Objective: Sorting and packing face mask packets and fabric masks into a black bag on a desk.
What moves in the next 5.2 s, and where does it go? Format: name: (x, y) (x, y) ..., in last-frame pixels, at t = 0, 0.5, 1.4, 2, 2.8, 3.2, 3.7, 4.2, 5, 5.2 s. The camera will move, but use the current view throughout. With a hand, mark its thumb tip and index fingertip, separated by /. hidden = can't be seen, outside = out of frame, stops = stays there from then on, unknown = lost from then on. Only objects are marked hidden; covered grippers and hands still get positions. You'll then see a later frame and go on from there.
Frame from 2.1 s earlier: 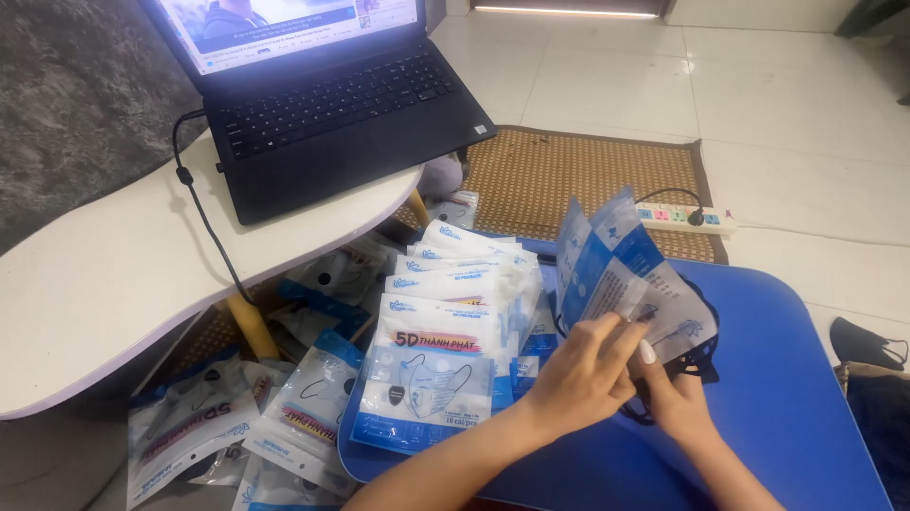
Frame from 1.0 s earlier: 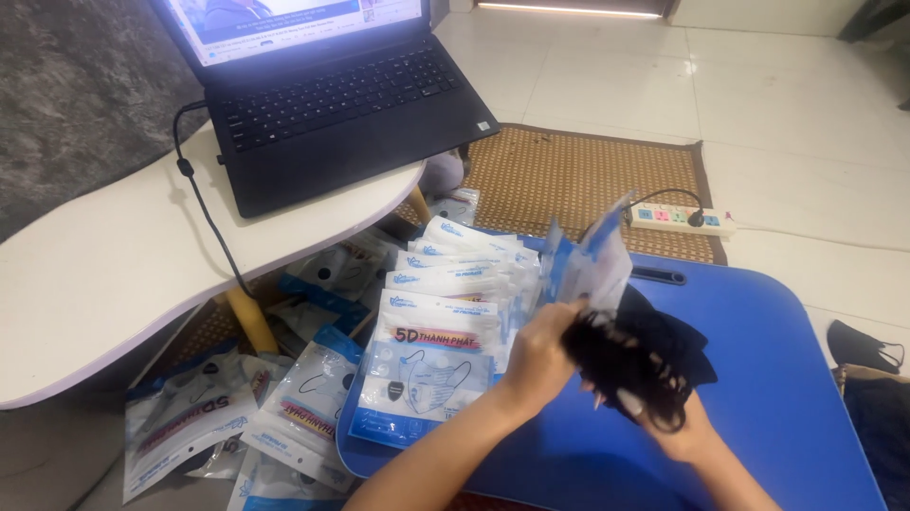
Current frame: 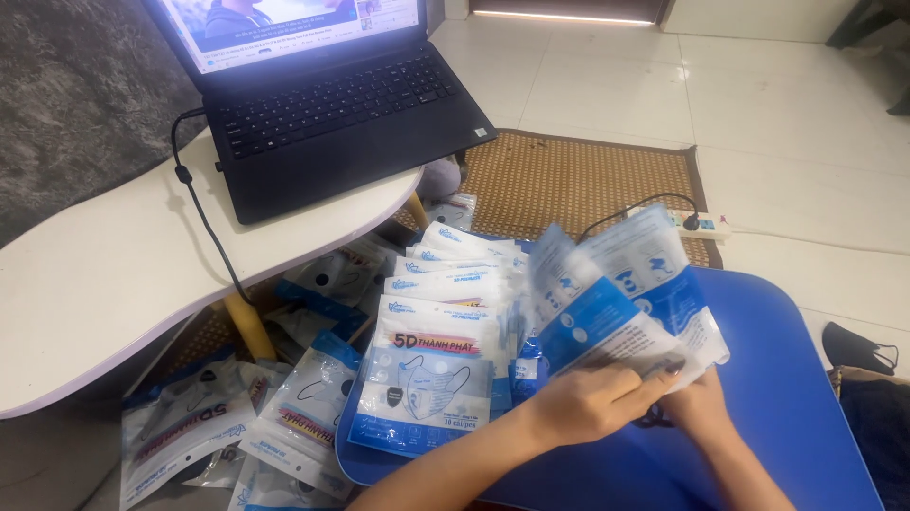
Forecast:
blue and white mask packet: (594, 315) (594, 311) (475, 356) (452, 364) (428, 361) stops
blue and white mask packet: (661, 284) (678, 286) (778, 275) (754, 352) stops
stack of black masks: (654, 414) (647, 413) (625, 344) (625, 344) (625, 344) (625, 344) (612, 343) (624, 349) (564, 306) (563, 306)
left hand: (651, 384)/(677, 365) (642, 380)/(666, 374) (415, 287)/(420, 288) (442, 273)/(428, 246) (577, 322)/(590, 310) (578, 329)/(594, 315) (576, 330)/(593, 316) (603, 329)/(589, 297) (540, 296)/(546, 326) (543, 298)/(551, 322)
right hand: (649, 373)/(623, 341) (697, 339)/(626, 328) (814, 299)/(807, 305) (813, 332)/(843, 356) (600, 362)/(605, 322) (602, 358)/(616, 316) (609, 350)/(602, 331) (653, 323)/(655, 317) (594, 374)/(603, 322) (602, 364)/(607, 321)

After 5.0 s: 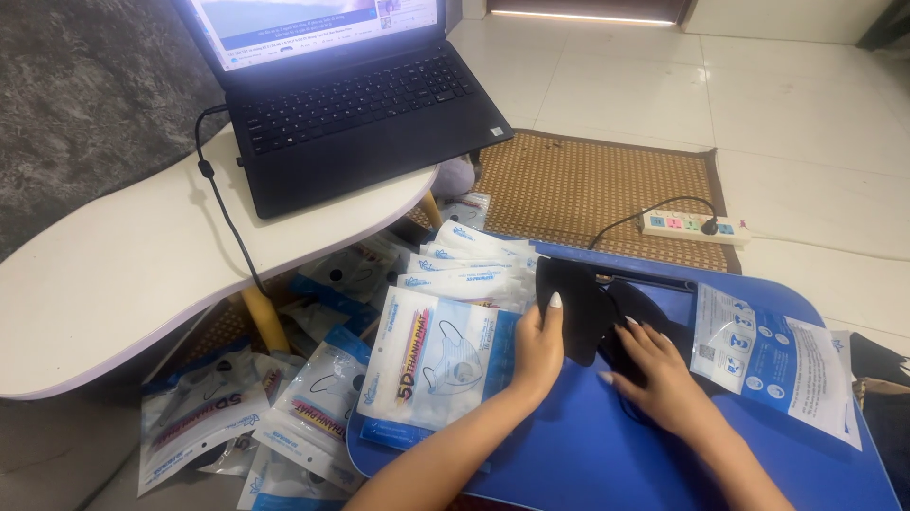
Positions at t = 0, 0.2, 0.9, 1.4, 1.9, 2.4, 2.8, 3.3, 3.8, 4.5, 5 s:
stack of black masks: (580, 308) (579, 308) (581, 305) (586, 307) (606, 326) (612, 326) (576, 303) (578, 306) (575, 305) (575, 305) (583, 310)
left hand: (554, 298)/(559, 328) (557, 300)/(565, 325) (560, 301)/(568, 325) (566, 305)/(576, 320) (586, 316)/(596, 305) (603, 324)/(614, 326) (553, 299)/(567, 313) (556, 302)/(570, 300) (556, 301)/(569, 309) (556, 301)/(569, 307) (568, 305)/(577, 322)
right hand: (607, 379)/(618, 326) (615, 369)/(622, 325) (700, 328)/(697, 320) (747, 339)/(733, 298) (689, 327)/(686, 318) (611, 366)/(611, 333) (617, 381)/(632, 330) (609, 384)/(603, 347) (595, 406)/(612, 344) (653, 351)/(638, 311) (661, 336)/(654, 325)

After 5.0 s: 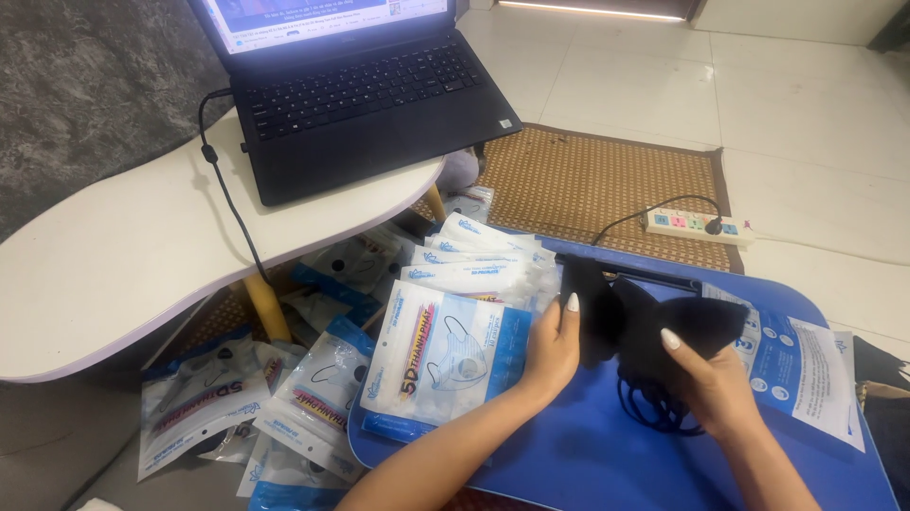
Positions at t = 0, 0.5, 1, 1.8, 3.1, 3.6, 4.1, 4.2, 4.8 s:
stack of black masks: (593, 307) (630, 335) (625, 338) (581, 304) (623, 339) (576, 299) stops
left hand: (574, 301)/(582, 319) (610, 325)/(611, 347) (630, 367)/(643, 348) (576, 300)/(581, 302) (625, 353)/(631, 332) (573, 299)/(574, 307) (575, 302)/(578, 313) stops
right hand: (667, 335)/(660, 324) (644, 337)/(654, 346) (637, 347)/(624, 314) (614, 370)/(622, 326) (654, 347)/(656, 302) (594, 388)/(619, 325) (615, 366)/(617, 326) (619, 363)/(614, 330) (619, 366)/(634, 326)

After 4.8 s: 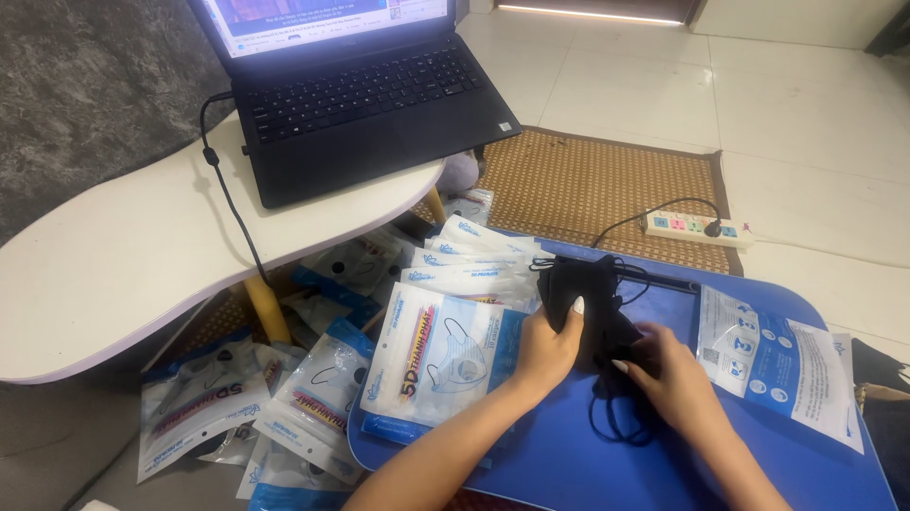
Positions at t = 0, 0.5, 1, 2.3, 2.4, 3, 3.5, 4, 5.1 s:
stack of black masks: (580, 302) (585, 305) (616, 347) (572, 295) (571, 294) (619, 343) (624, 336) (590, 304) (558, 282)
left hand: (580, 305)/(583, 311) (584, 307)/(586, 317) (636, 362)/(621, 371) (571, 302)/(576, 296) (567, 300)/(572, 296) (615, 326)/(616, 351) (630, 355)/(634, 333) (592, 313)/(592, 325) (562, 292)/(567, 290)
right hand: (620, 367)/(635, 328) (728, 328)/(707, 330) (666, 345)/(661, 338) (619, 362)/(613, 334) (631, 350)/(624, 327) (643, 342)/(651, 354) (676, 348)/(677, 307) (616, 354)/(643, 304) (655, 334)/(671, 303)

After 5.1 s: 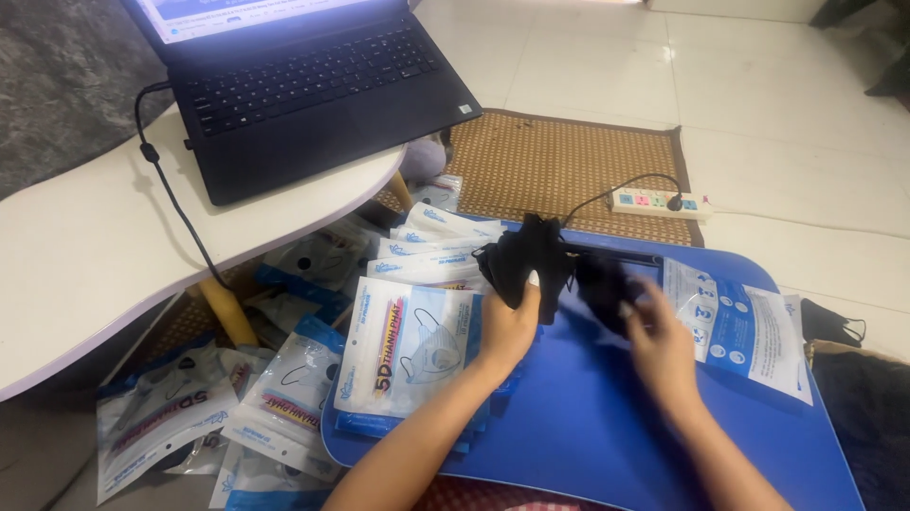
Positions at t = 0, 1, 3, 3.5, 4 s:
stack of black masks: (526, 264) (585, 318) (573, 296) stops
left hand: (531, 274)/(536, 271) (587, 338)/(584, 325) (574, 290)/(559, 317) (575, 293)/(560, 320) (573, 296)/(572, 304)
right hand: (623, 309)/(637, 277) (574, 332)/(586, 283) unknown

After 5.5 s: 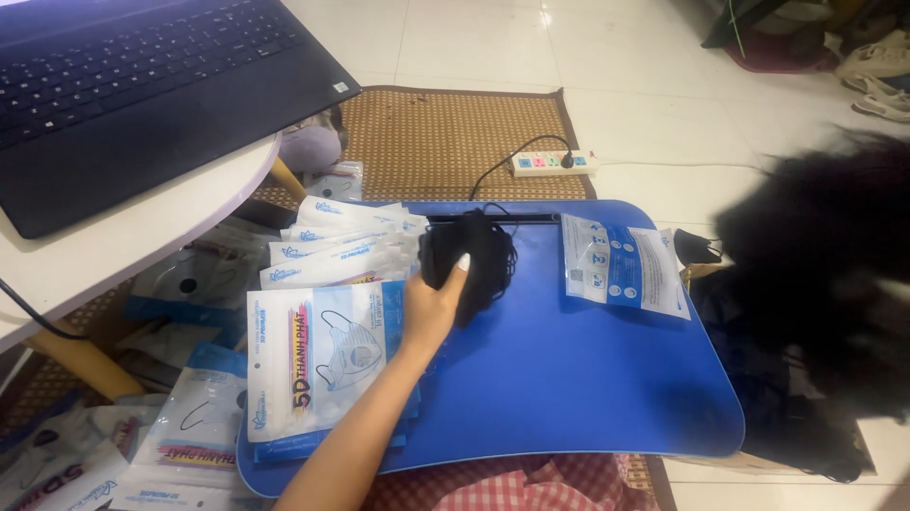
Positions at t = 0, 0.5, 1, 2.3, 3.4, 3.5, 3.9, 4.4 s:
stack of black masks: (468, 263) (421, 246) (421, 247) (418, 250) (419, 250) (426, 251) (461, 266) (476, 275)
loose pile of black masks: hidden (553, 305) (540, 331) stops
single black mask: hidden hidden hidden hidden (551, 239) (528, 233) (494, 277) hidden
left hand: (462, 253)/(463, 263) (424, 239)/(418, 247) (416, 239)/(420, 243) (415, 235)/(414, 245) (415, 233)/(412, 241) (421, 236)/(418, 243) (456, 253)/(457, 285) (491, 298)/(478, 269)

